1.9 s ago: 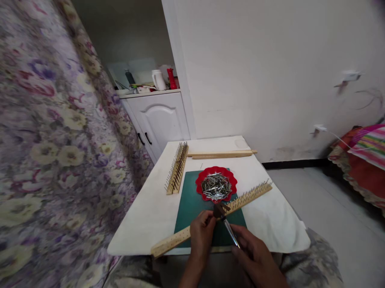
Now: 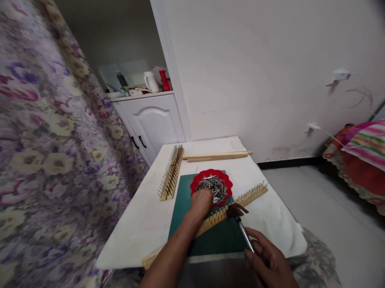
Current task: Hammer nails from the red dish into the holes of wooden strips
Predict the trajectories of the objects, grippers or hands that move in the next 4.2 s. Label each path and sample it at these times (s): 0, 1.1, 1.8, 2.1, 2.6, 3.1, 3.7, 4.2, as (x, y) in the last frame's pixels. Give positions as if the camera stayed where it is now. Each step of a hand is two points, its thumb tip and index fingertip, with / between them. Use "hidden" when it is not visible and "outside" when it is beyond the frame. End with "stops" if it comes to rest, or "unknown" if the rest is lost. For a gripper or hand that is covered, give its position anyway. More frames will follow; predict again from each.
claw hammer: (244, 231) (244, 241) (245, 241) (245, 238) (243, 236) (240, 237) (216, 238) (216, 240)
metal nail: hidden (234, 259) (234, 258) (219, 246) (207, 220) (208, 219) hidden hidden
left hand: (210, 201)/(212, 203) (231, 262)/(234, 269) (230, 258)/(231, 260) (217, 248)/(220, 250) (204, 219)/(208, 223) (206, 220)/(209, 224) (203, 222)/(204, 231) (203, 223)/(206, 230)
right hand: (247, 247)/(241, 229) (240, 252)/(239, 231) (242, 253)/(240, 232) (243, 252)/(242, 231) (242, 252)/(240, 232) (238, 251)/(237, 233) (217, 254)/(211, 232) (217, 257)/(210, 237)

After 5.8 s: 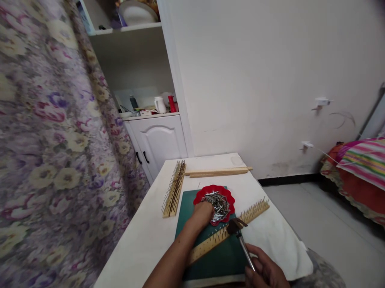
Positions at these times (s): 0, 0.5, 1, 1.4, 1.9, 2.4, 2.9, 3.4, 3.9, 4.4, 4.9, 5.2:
claw hammer: hidden hidden (250, 251) (252, 250) (249, 250) (253, 249) (249, 255) (249, 258) (244, 258) (228, 257) stops
metal nail: hidden hidden hidden hidden hidden (213, 195) (206, 233) (211, 238) (213, 239) hidden hidden hidden

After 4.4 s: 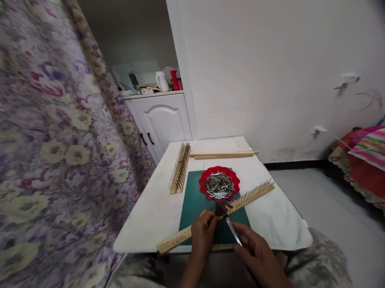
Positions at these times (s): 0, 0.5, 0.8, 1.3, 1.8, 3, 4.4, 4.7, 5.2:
claw hammer: (232, 228) (229, 230) (230, 229) (248, 229) (252, 228) (257, 224) stops
left hand: (215, 217)/(218, 222) (214, 218)/(216, 224) (215, 218)/(217, 223) (210, 221)/(213, 221) (206, 228)/(208, 221) unknown
right hand: (233, 244)/(227, 225) (232, 248)/(224, 226) (233, 246)/(225, 226) (248, 241)/(244, 225) (252, 242)/(249, 225) (259, 238)/(254, 224) stops

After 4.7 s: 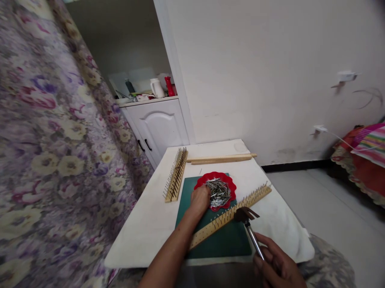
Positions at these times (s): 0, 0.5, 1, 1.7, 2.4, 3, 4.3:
claw hammer: (253, 238) (252, 238) (252, 237) (248, 245) (246, 247) (221, 241) (245, 243)
left hand: (208, 194)/(210, 195) (209, 195)/(211, 196) (209, 196)/(212, 198) (205, 221)/(208, 223) (207, 224)/(211, 227) (207, 226)/(210, 232) (202, 222)/(207, 221)
right hand: (255, 253)/(251, 236) (253, 253)/(250, 236) (254, 254)/(251, 236) (249, 264)/(245, 241) (245, 265)/(241, 242) (220, 256)/(216, 237) (246, 261)/(241, 239)

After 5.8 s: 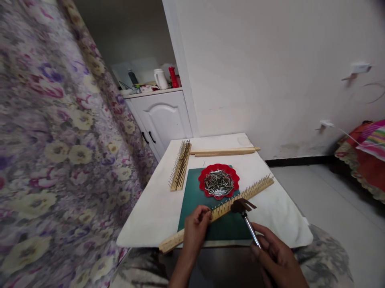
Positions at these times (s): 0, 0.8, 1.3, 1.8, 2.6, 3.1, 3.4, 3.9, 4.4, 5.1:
claw hammer: (251, 229) (244, 229) (225, 229) (225, 229) (250, 228) (253, 226) (253, 226) (247, 230) (244, 234) (237, 232)
left hand: (209, 212)/(210, 215) (214, 215)/(216, 220) (213, 217)/(214, 224) (212, 218)/(213, 225) (209, 194)/(211, 195) unknown
right hand: (250, 242)/(247, 225) (245, 245)/(240, 227) (228, 246)/(220, 228) (228, 246)/(220, 227) (252, 242)/(248, 226) (257, 238)/(249, 223) (257, 240)/(251, 224) (248, 246)/(244, 228) (245, 249)/(241, 231) (238, 247)/(233, 230)

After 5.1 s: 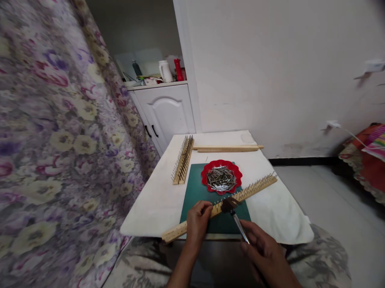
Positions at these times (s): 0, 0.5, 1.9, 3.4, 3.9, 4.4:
claw hammer: (239, 226) (222, 220) (256, 222) (254, 222) (254, 221) (244, 218)
metal nail: hidden hidden hidden hidden (218, 180) (232, 223)
left hand: (211, 206)/(213, 209) (208, 208)/(211, 211) (217, 186)/(220, 189) (219, 183)/(223, 184) (218, 183)/(219, 183) (227, 216)/(223, 214)
right hand: (240, 239)/(235, 223) (223, 232)/(217, 215) (258, 235)/(252, 218) (256, 235)/(251, 220) (251, 233)/(249, 216) (238, 226)/(239, 210)

